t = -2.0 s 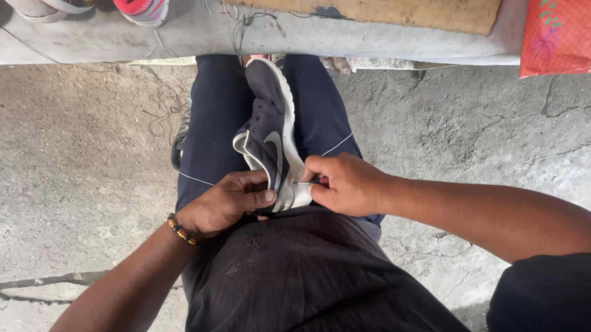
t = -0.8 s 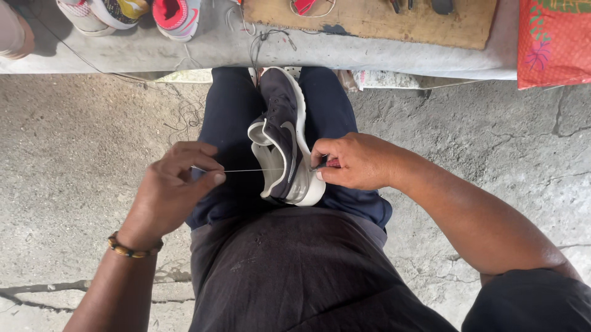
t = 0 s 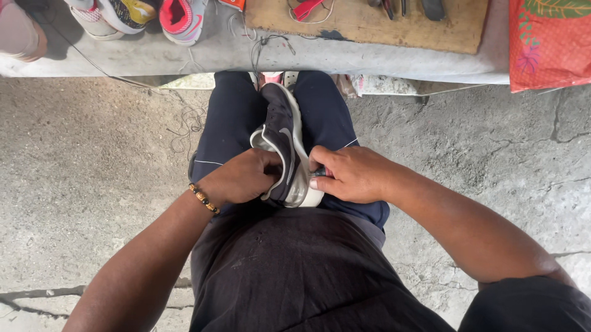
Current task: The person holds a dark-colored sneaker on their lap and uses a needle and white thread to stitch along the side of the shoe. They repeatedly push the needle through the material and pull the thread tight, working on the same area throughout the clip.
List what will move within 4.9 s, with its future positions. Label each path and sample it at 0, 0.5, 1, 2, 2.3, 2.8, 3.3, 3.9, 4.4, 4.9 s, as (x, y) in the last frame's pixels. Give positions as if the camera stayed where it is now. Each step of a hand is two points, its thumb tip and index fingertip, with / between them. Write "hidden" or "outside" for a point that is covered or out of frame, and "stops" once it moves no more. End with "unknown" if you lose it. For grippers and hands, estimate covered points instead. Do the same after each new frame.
dark Nike sneaker with white sole: (285, 146) (285, 146) (282, 146) (277, 146) (278, 145) (279, 145) (283, 145) (282, 145) (292, 175) (278, 122)
stitching awl with red and black handle: (320, 172) (338, 165) (351, 159) (320, 166) (328, 166) (327, 169) (328, 170) (388, 153) (326, 153) (436, 136)
white thread: (211, 163) (324, 157) (330, 155) (229, 157) (240, 159) (313, 170) (317, 170) (361, 138) (315, 120) (356, 114)
left hand: (278, 180)/(289, 175) (277, 179)/(292, 174) (272, 177)/(268, 183) (198, 144)/(190, 125) (229, 145)/(221, 121) (259, 146)/(257, 125) (269, 153)/(275, 131) (319, 145)/(318, 151) (310, 114)/(312, 122) (324, 158)/(322, 153)
right hand: (314, 185)/(321, 173) (315, 185)/(348, 168) (346, 171)/(341, 158) (314, 176)/(303, 167) (325, 170)/(318, 159) (328, 173)/(322, 163) (328, 173)/(322, 163) (390, 157)/(371, 124) (304, 158)/(313, 164) (397, 139)/(387, 126)

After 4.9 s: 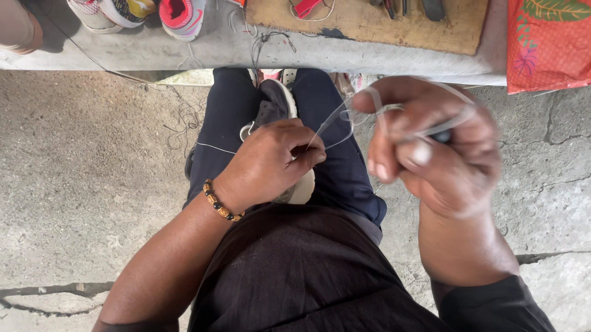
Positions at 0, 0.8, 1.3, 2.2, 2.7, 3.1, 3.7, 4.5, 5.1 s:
dark Nike sneaker with white sole: (277, 120) (280, 143) (280, 143) (277, 143) (276, 140) (278, 141) (279, 97) (275, 103) (279, 113)
stitching awl with red and black handle: (436, 136) (333, 161) (354, 186) (325, 173) (332, 169) (352, 149) (340, 152) (324, 156) (337, 153)
white thread: (356, 113) (313, 156) (322, 170) (307, 171) (242, 161) (319, 158) (330, 131) (323, 140) (327, 133)
left hand: (323, 157)/(321, 151) (235, 155)/(237, 141) (242, 164)/(237, 178) (240, 162)/(220, 165) (225, 155)/(208, 161) (270, 149)/(264, 162) (276, 144)/(274, 138) (268, 129)/(269, 121) (285, 177)/(279, 163)
right hand: (398, 139)/(388, 125) (323, 167)/(309, 142) (343, 164)/(338, 172) (296, 187)/(320, 176) (304, 189)/(321, 178) (332, 147)/(335, 137) (308, 154)/(308, 119) (290, 170)/(305, 122) (316, 140)/(305, 127)

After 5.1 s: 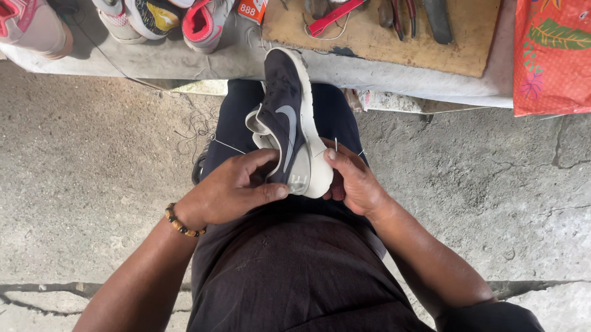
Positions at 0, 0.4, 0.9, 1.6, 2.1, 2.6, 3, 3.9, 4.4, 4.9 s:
dark Nike sneaker with white sole: (290, 124) (290, 134) (290, 136) (290, 136) (292, 137) (290, 138) (291, 137) (293, 138) stops
stitching awl with red and black handle: (344, 166) (354, 163) (335, 183) (333, 184) (332, 185) hidden hidden (334, 166) (326, 174) (341, 174)
white thread: (334, 146) (331, 159) (342, 157) (342, 157) (342, 157) (342, 157) (342, 157) (225, 146) (221, 155) (329, 166)
left hand: (292, 187)/(286, 172) (296, 183)/(298, 177) (294, 186)/(298, 185) (298, 188)/(300, 189) (299, 190)/(297, 192) (294, 193)/(293, 194) (295, 192)/(292, 194) (266, 171)/(270, 161) (280, 168)/(291, 163) (285, 178)/(300, 172)
right hand: (324, 152)/(313, 139) (350, 168)/(347, 159) (332, 187)/(322, 171) (333, 185)/(322, 178) (333, 185)/(323, 180) (325, 190)/(321, 185) (324, 188)/(323, 185) (331, 178)/(328, 168) (328, 180)/(329, 170) (322, 185)/(343, 170)

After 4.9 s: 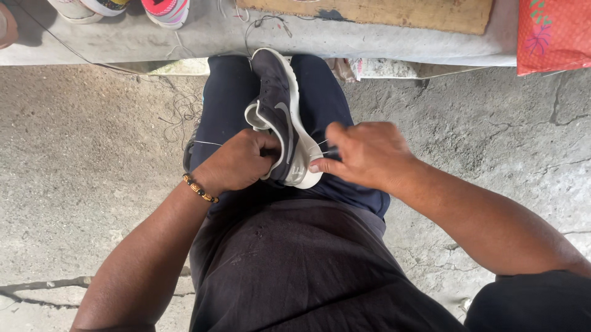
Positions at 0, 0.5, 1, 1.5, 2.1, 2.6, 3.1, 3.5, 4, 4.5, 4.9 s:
stitching awl with red and black handle: (334, 152) (375, 150) (326, 158) (320, 150) (379, 161) (341, 141) (462, 87) (351, 134) (354, 154) (330, 159) (328, 158)
white thread: (321, 145) (342, 135) (226, 136) (225, 139) (331, 137) (338, 56) (346, 112) (323, 115) (323, 150) (316, 154) (312, 156)
left hand: (276, 161)/(291, 152) (277, 157)/(280, 152) (171, 123)/(153, 145) (189, 131)/(180, 118) (287, 143)/(290, 122) (345, 78)/(340, 86) (263, 114)/(269, 108) (238, 148)/(237, 148) (257, 152)/(265, 144) (247, 145)/(232, 143) (232, 131)/(213, 143)
right hand: (315, 165)/(336, 148) (374, 133)/(362, 131) (301, 170)/(319, 148) (319, 155)/(311, 144) (368, 149)/(345, 155) (324, 143)/(316, 131) (446, 58)/(465, 14) (338, 131)/(323, 105) (334, 161)/(327, 148) (297, 171)/(323, 160) (298, 170)/(327, 164)

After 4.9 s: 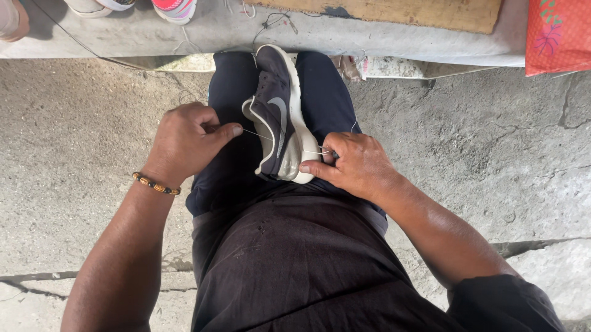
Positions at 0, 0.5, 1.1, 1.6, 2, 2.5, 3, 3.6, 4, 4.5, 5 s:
stitching awl with red and black handle: (332, 155) (366, 132) (336, 165) (333, 168) (333, 166) (334, 164) (334, 164) (327, 145) (339, 130) (332, 137) (333, 142)
white thread: (316, 153) (334, 132) (341, 131) (341, 131) (341, 131) (341, 131) (341, 131) (341, 131) (315, 130) (275, 129) (201, 152)
left hand: (237, 126)/(219, 138) (282, 170)/(283, 156) (290, 169)/(298, 167) (293, 173)/(304, 165) (292, 172)/(302, 165) (293, 174)/(304, 168) (295, 175)/(299, 175) (296, 163)/(303, 159) (265, 139)/(251, 120) (270, 140)/(279, 143) (286, 154)/(304, 144)
right hand: (302, 166)/(331, 162) (363, 134)/(352, 119) (335, 168)/(323, 154) (338, 167)/(324, 157) (331, 166)/(328, 166) (332, 173)/(330, 166) (325, 175)/(324, 171) (325, 159)/(320, 155) (333, 146)/(335, 137) (332, 146)/(335, 138) (328, 153)/(335, 140)

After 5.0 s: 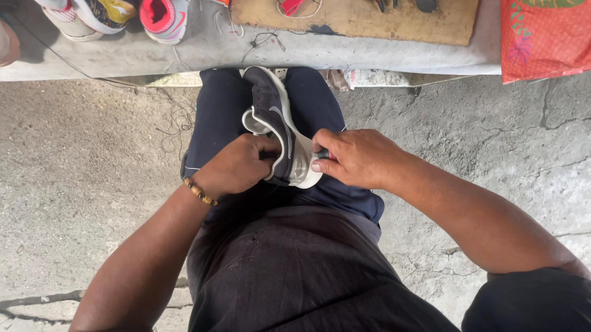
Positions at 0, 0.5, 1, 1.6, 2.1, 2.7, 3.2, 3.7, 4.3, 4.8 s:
stitching awl with red and black handle: (322, 155) (326, 152) (321, 158) (342, 148) (331, 159) (336, 158) (316, 144) (333, 149) (374, 135) (379, 110)
white thread: (193, 169) (265, 151) (209, 144) (325, 142) (320, 141) (235, 149) (236, 148) (313, 152) (343, 96) (316, 121)
left hand: (277, 168)/(294, 158) (228, 147)/(238, 146) (282, 165)/(296, 154) (278, 159)/(278, 157) (255, 151)/(245, 161) (211, 140)/(199, 138) (208, 135)/(204, 130) (239, 138)/(234, 128) (339, 96)/(327, 108) (308, 87)/(302, 92)
right hand: (318, 166)/(324, 153) (320, 159)/(323, 151) (320, 166)/(323, 155) (312, 174)/(349, 152) (305, 173)/(321, 153) (330, 165)/(323, 152) (320, 152)/(316, 140) (328, 158)/(321, 150) (347, 147)/(339, 120) (350, 123)/(338, 113)

